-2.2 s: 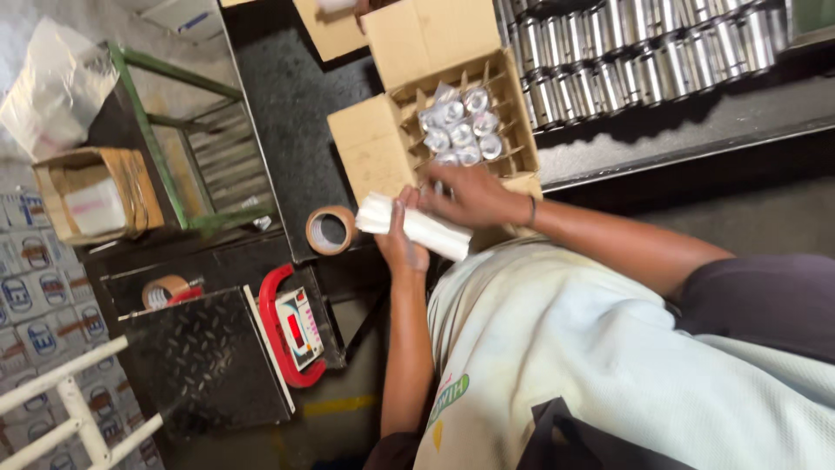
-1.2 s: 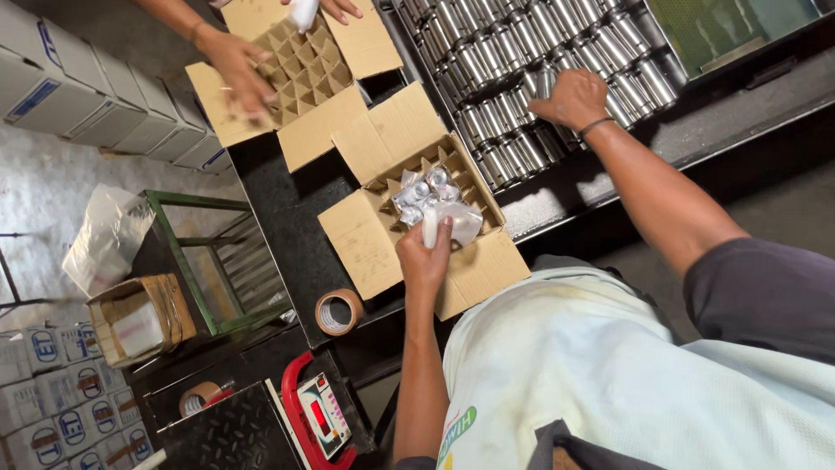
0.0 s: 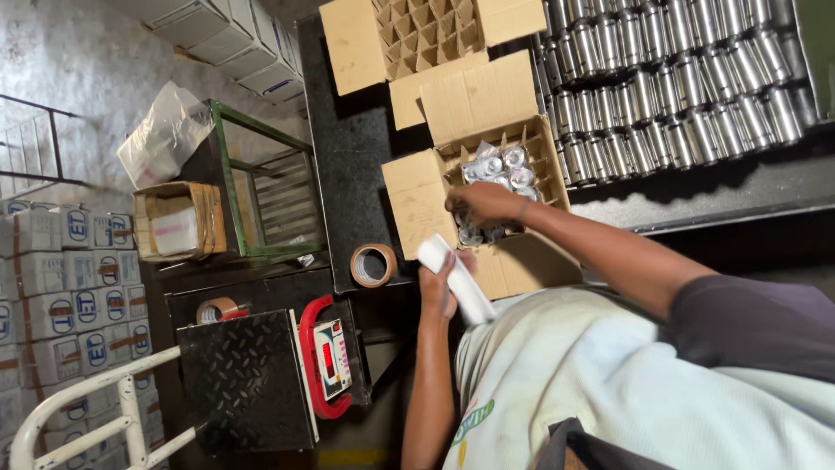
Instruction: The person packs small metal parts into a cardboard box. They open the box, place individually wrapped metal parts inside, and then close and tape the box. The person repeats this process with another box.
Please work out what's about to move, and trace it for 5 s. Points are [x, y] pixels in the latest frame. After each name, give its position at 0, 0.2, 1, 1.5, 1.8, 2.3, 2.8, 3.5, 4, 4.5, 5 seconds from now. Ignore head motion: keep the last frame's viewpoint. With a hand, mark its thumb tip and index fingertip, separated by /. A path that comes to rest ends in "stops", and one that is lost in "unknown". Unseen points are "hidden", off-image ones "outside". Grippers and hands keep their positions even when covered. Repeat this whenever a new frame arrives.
bundle of white plastic bags: [455, 277] [476, 251] [484, 212] [518, 224] [499, 229] [451, 286] [460, 294] [483, 257] [467, 216] [531, 222] [469, 288]
steel cylinder: hidden hidden [628, 115] [538, 191] [520, 203] [451, 203] [453, 201] [460, 194] stops
steel cylinder: hidden hidden hidden hidden hidden hidden hidden hidden [670, 121] [506, 204] [452, 178]
clear plastic bag: hidden hidden [505, 196] [490, 181] [504, 207] [447, 207] [453, 202] hidden hidden hidden hidden
clear plastic bag: hidden hidden hidden hidden hidden hidden hidden [528, 229] [493, 218] [491, 202] [452, 177]
left hand: [453, 249]/[457, 245] [462, 230]/[470, 215] [501, 213]/[489, 212] [521, 227]/[522, 208] [514, 223]/[520, 221] [442, 250]/[443, 255] [458, 262]/[458, 263] [495, 214]/[492, 215] [484, 210]/[479, 213] [531, 217]/[530, 207] [459, 247]/[465, 261]
right hand: [467, 224]/[447, 212] [484, 226]/[483, 215] [594, 131]/[622, 111] [563, 193]/[560, 218] [529, 202]/[522, 186] [456, 202]/[447, 189] [450, 225]/[447, 203] [524, 213]/[538, 213] [645, 112]/[688, 102] [545, 231]/[529, 206] [456, 192]/[445, 180]

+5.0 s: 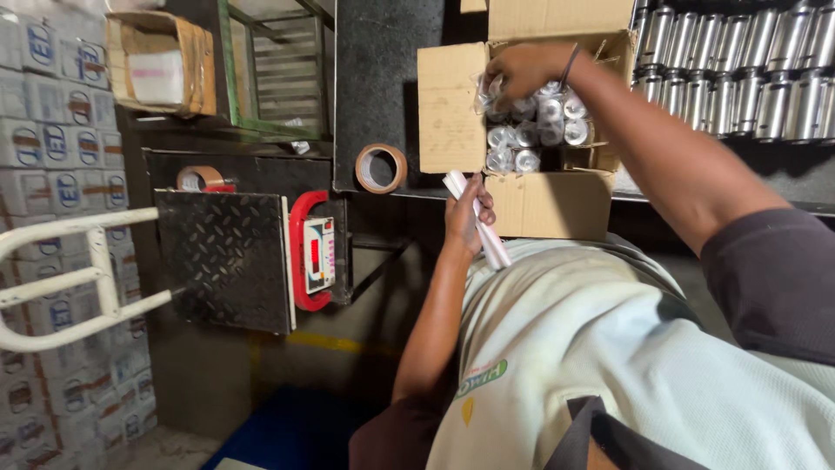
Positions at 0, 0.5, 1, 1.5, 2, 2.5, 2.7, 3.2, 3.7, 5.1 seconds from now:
bundle of white plastic bags: [476, 219] [495, 187] [534, 145] [534, 137] [480, 199] [514, 183] [519, 176] [520, 143] [563, 161] [523, 134]
steel cylinder: hidden hidden hidden [651, 161] [561, 103] [503, 58] stops
steel cylinder: hidden hidden hidden hidden hidden hidden hidden [773, 125] [573, 141] hidden
clear plastic bag: hidden hidden [583, 154] [576, 131] [538, 93] hidden hidden hidden hidden hidden
clear plastic bag: hidden hidden hidden hidden hidden hidden [583, 172] [561, 140] [555, 143] hidden
left hand: [477, 174]/[479, 190] [487, 161]/[496, 146] [553, 151]/[547, 145] [554, 133]/[539, 141] [472, 152]/[482, 167] [504, 158]/[511, 141] [558, 150]/[560, 154] [540, 149]/[529, 151] [580, 170]/[578, 165] [544, 135]/[530, 135]
right hand: [492, 110]/[481, 93] [518, 165]/[518, 146] [621, 168]/[641, 122] [681, 127]/[656, 166] [543, 106]/[552, 87] [538, 162]/[540, 143] [587, 167]/[593, 161] [711, 135]/[745, 143] [578, 169]/[584, 134] [674, 85]/[742, 63]

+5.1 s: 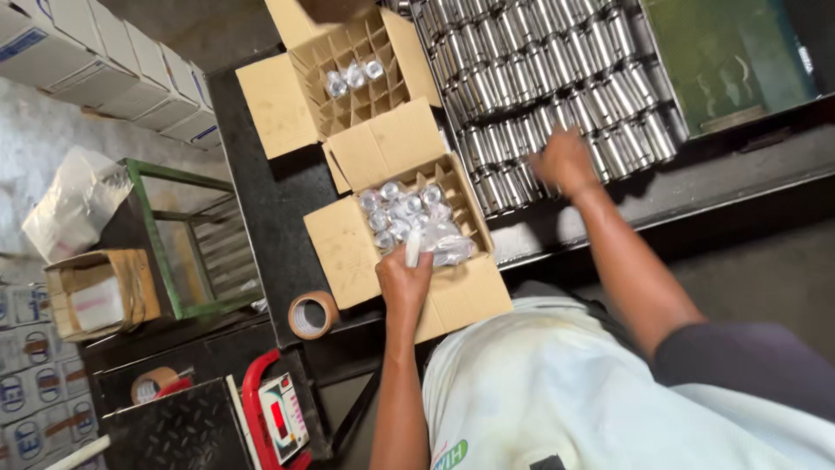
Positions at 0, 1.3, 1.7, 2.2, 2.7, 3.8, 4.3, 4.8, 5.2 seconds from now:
bundle of white plastic bags: [412, 249] [423, 302] [429, 278] [417, 248] [433, 253] [427, 300] [464, 242] [433, 246] [468, 252]
steel cylinder: [548, 163] [408, 184] stops
steel cylinder: hidden hidden hidden hidden [491, 266] [429, 180] stops
clear plastic bag: [446, 244] [410, 183] hidden hidden hidden hidden hidden hidden hidden
clear plastic bag: hidden hidden hidden hidden hidden hidden [492, 247] [468, 228] [472, 244]
left hand: [428, 245]/[419, 247] [421, 277]/[430, 268] [428, 247]/[435, 239] [431, 248]/[428, 251] [446, 241]/[443, 243] [432, 268]/[430, 259] [473, 247]/[470, 253] [452, 242]/[449, 249] [471, 249]/[471, 245]
right hand: [518, 166]/[555, 136] [407, 186]/[410, 169] [458, 227]/[460, 228] [565, 198]/[593, 161] [512, 239]/[498, 254] [445, 210]/[443, 189] [487, 262]/[480, 232] [569, 133]/[578, 133] [489, 249]/[477, 232]

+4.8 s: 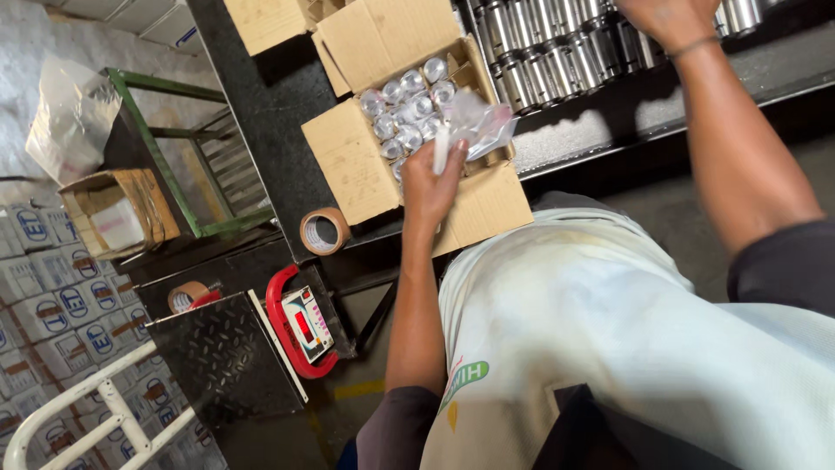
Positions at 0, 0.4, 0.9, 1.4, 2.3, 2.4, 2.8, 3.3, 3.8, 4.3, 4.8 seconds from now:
bundle of white plastic bags: [441, 149] [480, 154] [427, 218] [430, 188] [463, 153] [519, 168] [437, 204] [482, 183] [446, 154] [511, 162] [443, 209]
steel cylinder: hidden [487, 140] [450, 169] hidden hidden hidden hidden hidden hidden hidden hidden
steel cylinder: hidden hidden hidden hidden [525, 145] [494, 147] [518, 145] hidden hidden hidden hidden
steel cylinder: hidden hidden hidden hidden hidden hidden hidden hidden hidden [502, 138] [480, 157]
clear plastic bag: [480, 125] [485, 144] [450, 169] hidden hidden hidden hidden hidden hidden hidden hidden
clear plastic bag: hidden hidden hidden [479, 174] [491, 105] [468, 136] [497, 131] hidden hidden hidden hidden
clear plastic bag: hidden hidden hidden hidden hidden hidden hidden [486, 148] [476, 146] [470, 129] [480, 157]
left hand: [462, 143]/[458, 152] [483, 150]/[484, 145] [418, 191]/[426, 185] [447, 154]/[449, 156] [480, 154]/[477, 141] [503, 162]/[506, 146] [433, 166]/[437, 172] [466, 157]/[470, 143] [468, 152]/[460, 157] [514, 162]/[512, 150] [434, 171]/[445, 181]
right hand: outside [503, 149]/[490, 130] [464, 200]/[459, 155] [485, 153]/[492, 146] [557, 133]/[552, 132] [525, 149]/[521, 131] [514, 169]/[514, 133] [503, 153]/[510, 154] [590, 105]/[612, 72] [533, 156]/[527, 138] [503, 173]/[498, 154]

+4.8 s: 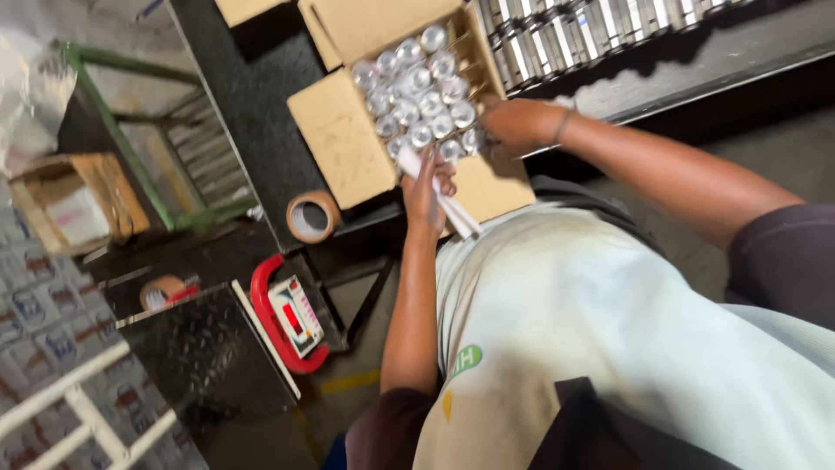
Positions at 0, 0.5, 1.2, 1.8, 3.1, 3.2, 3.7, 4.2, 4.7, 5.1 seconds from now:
bundle of white plastic bags: [438, 192] [434, 168] [442, 130] [500, 146] [500, 136] [508, 150] [478, 126] [486, 123] [448, 192] [445, 205]
steel cylinder: hidden hidden hidden hidden hidden hidden hidden [613, 84] [517, 173] [479, 74]
clear plastic bag: hidden hidden [480, 111] [476, 141] hidden hidden hidden hidden hidden hidden
clear plastic bag: hidden hidden hidden hidden hidden [533, 119] [517, 126] [530, 105] [506, 169] [479, 74]
left hand: [429, 152]/[440, 162] [427, 150]/[427, 136] [468, 124]/[458, 136] [507, 140]/[511, 136] [496, 111]/[498, 95] [498, 114]/[501, 101] [496, 126]/[490, 126] [504, 111]/[489, 121] [446, 147]/[456, 157] [439, 166]/[445, 171]
right hand: [499, 154]/[493, 134] [462, 144]/[463, 136] [629, 55]/[665, 17] [527, 142]/[516, 120] [529, 113]/[535, 97] [541, 98]/[543, 98] [623, 84]/[641, 46] [651, 64]/[611, 81] [511, 140]/[498, 144] [480, 95]/[470, 59]

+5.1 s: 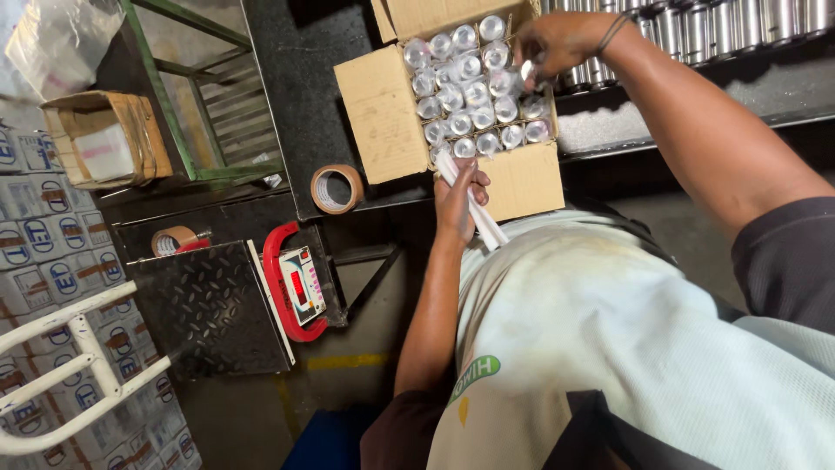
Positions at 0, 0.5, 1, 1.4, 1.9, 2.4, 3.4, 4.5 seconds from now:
bundle of white plastic bags: [470, 200] [504, 171] [481, 135] [507, 126] [470, 185] [463, 191] [497, 132] [480, 129]
steel cylinder: hidden hidden hidden [603, 113] [528, 80] [507, 40] hidden hidden
clear plastic bag: hidden [525, 115] [523, 121] [542, 110] [510, 80] [507, 40] hidden hidden
clear plastic bag: hidden hidden hidden hidden hidden hidden [564, 142] [512, 78]
left hand: [471, 160]/[475, 165] [494, 130]/[497, 124] [508, 139]/[498, 143] [531, 122]/[522, 130] [482, 143]/[490, 152] [466, 165]/[464, 149] [516, 110]/[513, 116] [499, 129]/[493, 116]
right hand: [523, 97]/[520, 59] [530, 121]/[535, 123] [654, 95]/[693, 60] [633, 109]/[620, 113] [532, 81]/[528, 66] [504, 89]/[500, 60] [573, 122]/[585, 112] [562, 104]/[556, 106]

